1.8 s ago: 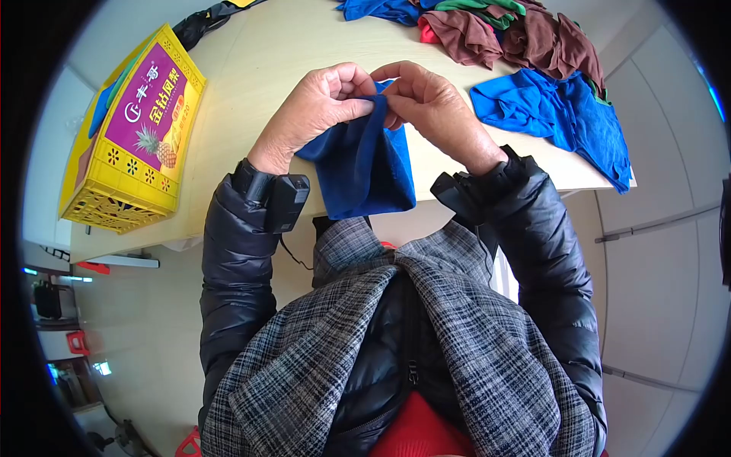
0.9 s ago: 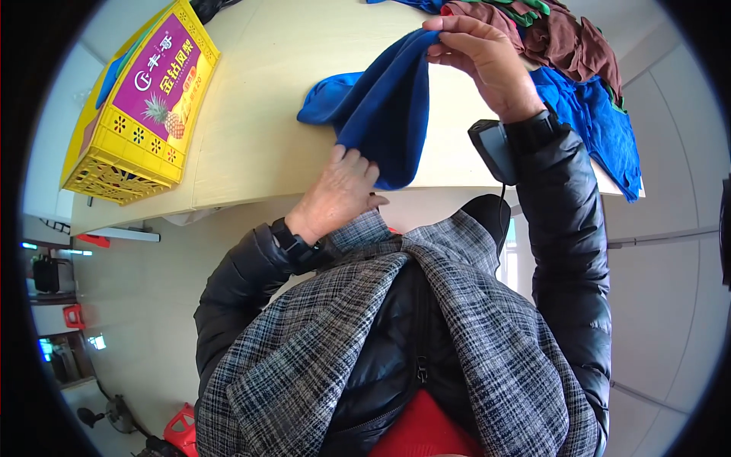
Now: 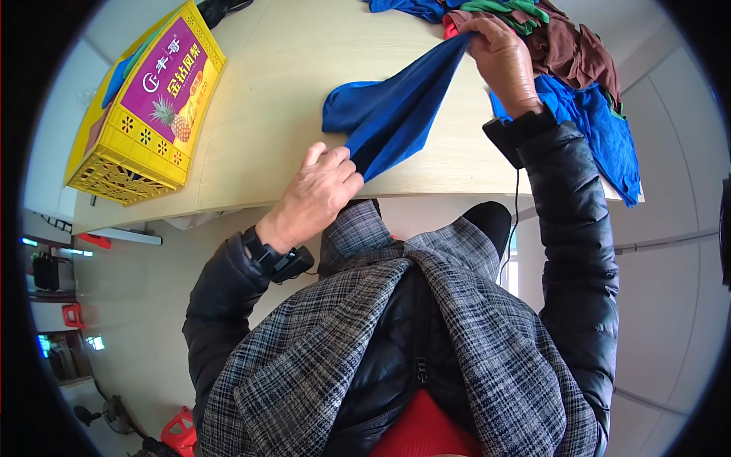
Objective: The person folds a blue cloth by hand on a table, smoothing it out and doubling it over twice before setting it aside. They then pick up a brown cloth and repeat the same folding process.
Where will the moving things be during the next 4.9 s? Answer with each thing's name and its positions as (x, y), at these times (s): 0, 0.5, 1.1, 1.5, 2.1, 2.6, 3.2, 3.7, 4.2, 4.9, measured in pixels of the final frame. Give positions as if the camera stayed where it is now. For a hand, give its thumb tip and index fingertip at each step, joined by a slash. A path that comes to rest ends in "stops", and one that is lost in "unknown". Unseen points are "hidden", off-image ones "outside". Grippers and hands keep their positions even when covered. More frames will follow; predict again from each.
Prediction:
blue cloth: (394, 112) (412, 92) (410, 81) (410, 55) (424, 6) (391, 107) (365, 115) (362, 96) (353, 124) (355, 148)
left hand: (345, 183)/(351, 182) (257, 96)/(255, 83) (234, 34)/(242, 17) (227, 2)/(223, 2) outside (287, 129)/(291, 123) (349, 193)/(354, 177) (303, 111)/(298, 109) (249, 124)/(252, 124) (278, 168)/(276, 172)
right hand: (472, 36)/(462, 27) (536, 11)/(532, 1) (557, 19)/(554, 8) (564, 19)/(564, 21) outside (440, 175)/(437, 169) (358, 194)/(359, 182) (442, 125)/(442, 115) (450, 121)/(447, 121) (436, 150)/(434, 143)

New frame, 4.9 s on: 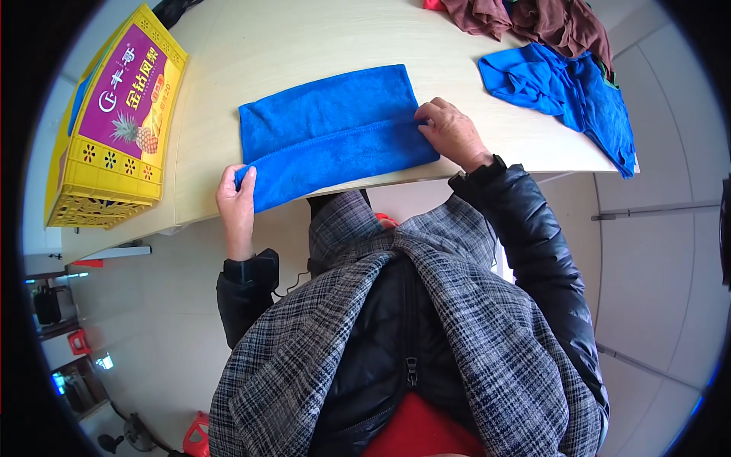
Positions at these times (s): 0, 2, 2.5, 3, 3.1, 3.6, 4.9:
blue cloth: (333, 135) (365, 83) outside (376, 95) (376, 101) (377, 113) (370, 111)
left hand: (253, 167)/(251, 171) (200, 8)/(205, 5) (246, 24)/(242, 20) (284, 168)/(285, 161) (284, 176)/(286, 170) (282, 96)/(278, 95) (323, 107)/(318, 82)
right hand: (424, 128)/(421, 121) outside (519, 26)/(516, 19) (476, 155)/(472, 148) (478, 160)/(474, 154) (450, 142)/(449, 131) (401, 113)/(406, 84)

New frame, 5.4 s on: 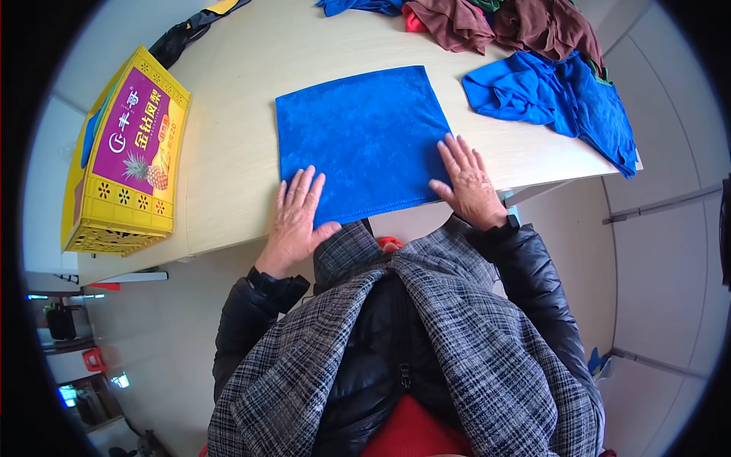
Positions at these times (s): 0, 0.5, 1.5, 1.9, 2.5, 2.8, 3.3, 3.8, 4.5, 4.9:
blue cloth: (362, 142) (358, 146) (366, 145) (361, 150) (356, 159) (361, 142) (360, 143) (353, 153) stops
left hand: (335, 217)/(319, 175) (321, 145)/(309, 115) (317, 149)/(302, 119) (302, 232)/(302, 209) (262, 193)/(258, 189) (281, 133)/(278, 135) (287, 164)/(274, 143) (279, 182)/(263, 163) (333, 165)/(325, 139) (321, 166)/(303, 141)
right hand: (434, 181)/(443, 144) (379, 133)/(388, 99) (411, 115)/(417, 85) (450, 198)/(437, 161) (457, 158)/(450, 154) (419, 103)/(424, 106) (439, 131)/(449, 114) (440, 138)/(444, 118) (371, 159)/(372, 126) (402, 143)/(415, 113)

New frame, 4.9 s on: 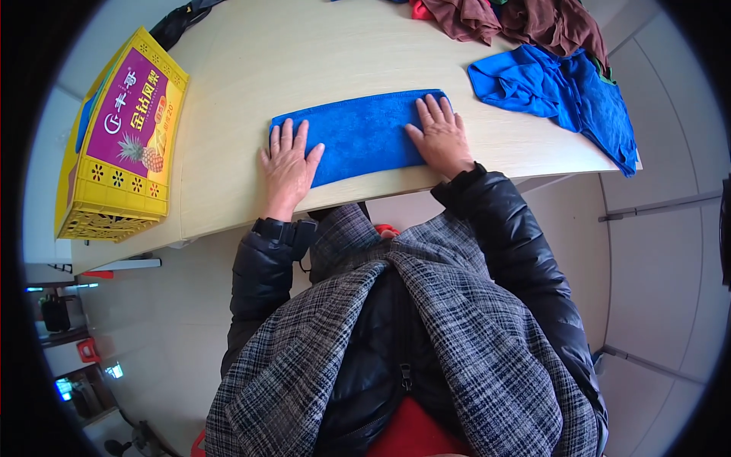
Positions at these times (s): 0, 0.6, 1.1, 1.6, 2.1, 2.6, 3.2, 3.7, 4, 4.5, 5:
blue cloth: (361, 136) (360, 136) (369, 153) (367, 154) (361, 154) (357, 150) (379, 135) (382, 140) (380, 135) (379, 126) (368, 141)
left hand: (323, 148)/(304, 122) (337, 146)/(322, 118) (341, 166)/(324, 136) (340, 164)/(329, 134) (294, 167)/(273, 166) (274, 155)/(268, 139) (377, 111)/(365, 67) (408, 132)/(407, 97) (357, 147)/(357, 123) (370, 174)/(368, 142) (354, 160)/(351, 130)
right hand: (406, 128)/(420, 99) (392, 135)/(403, 104) (411, 155)/(422, 120) (392, 150)/(401, 117) (388, 158)/(402, 120) (354, 203)/(364, 151) (345, 226)/(346, 184) (359, 236)/(349, 197) (360, 233)/(346, 190) (346, 160)/(351, 124) (382, 142)/(398, 111)

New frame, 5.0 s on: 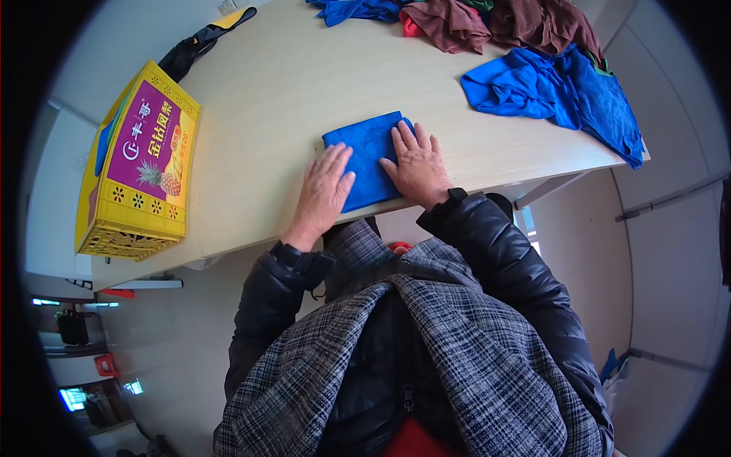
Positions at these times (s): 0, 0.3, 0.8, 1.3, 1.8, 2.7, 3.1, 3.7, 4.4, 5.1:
blue cloth: (369, 160) (365, 165) (358, 163) (340, 170) (340, 169) (377, 153) (374, 154) (360, 160) (371, 164) (369, 158)
left hand: (356, 178)/(351, 150) (360, 162)/(352, 136) (356, 202)/(352, 175) (357, 208)/(354, 195) (337, 189)/(337, 178) (371, 170)/(364, 140) (388, 188)/(393, 152) (396, 190)/(394, 154) (379, 162)/(380, 135) (403, 197)/(409, 159)
right hand: (382, 159)/(396, 129) (367, 165)/(375, 133) (375, 157)/(378, 127) (385, 158)/(384, 129) (376, 159)/(375, 130) (380, 160)/(389, 128) (400, 160)/(408, 131) (395, 165)/(398, 134) (381, 178)/(389, 142) (409, 172)/(413, 141)

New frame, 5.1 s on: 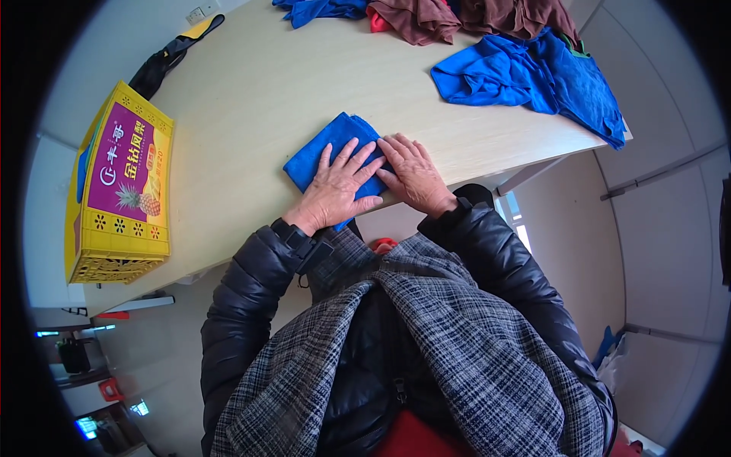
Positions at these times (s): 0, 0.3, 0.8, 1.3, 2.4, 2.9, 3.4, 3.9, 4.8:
blue cloth: (337, 162) (298, 157) hidden hidden (193, 165) (188, 173) (188, 173) (188, 173) hidden
blue cloth: (488, 73) (488, 73) (488, 73) (487, 72) (364, 135) (357, 153) (324, 151) (247, 176) (265, 125)
left hand: (377, 197)/(380, 158) (324, 172)/(322, 138) unknown
right hand: (381, 171)/(383, 139) (402, 168)/(397, 144) (484, 87)/(484, 80) (497, 62)/(499, 58) (386, 157)/(375, 149) (347, 123)/(343, 118) (361, 94)/(361, 88) (388, 62)/(385, 56) outside

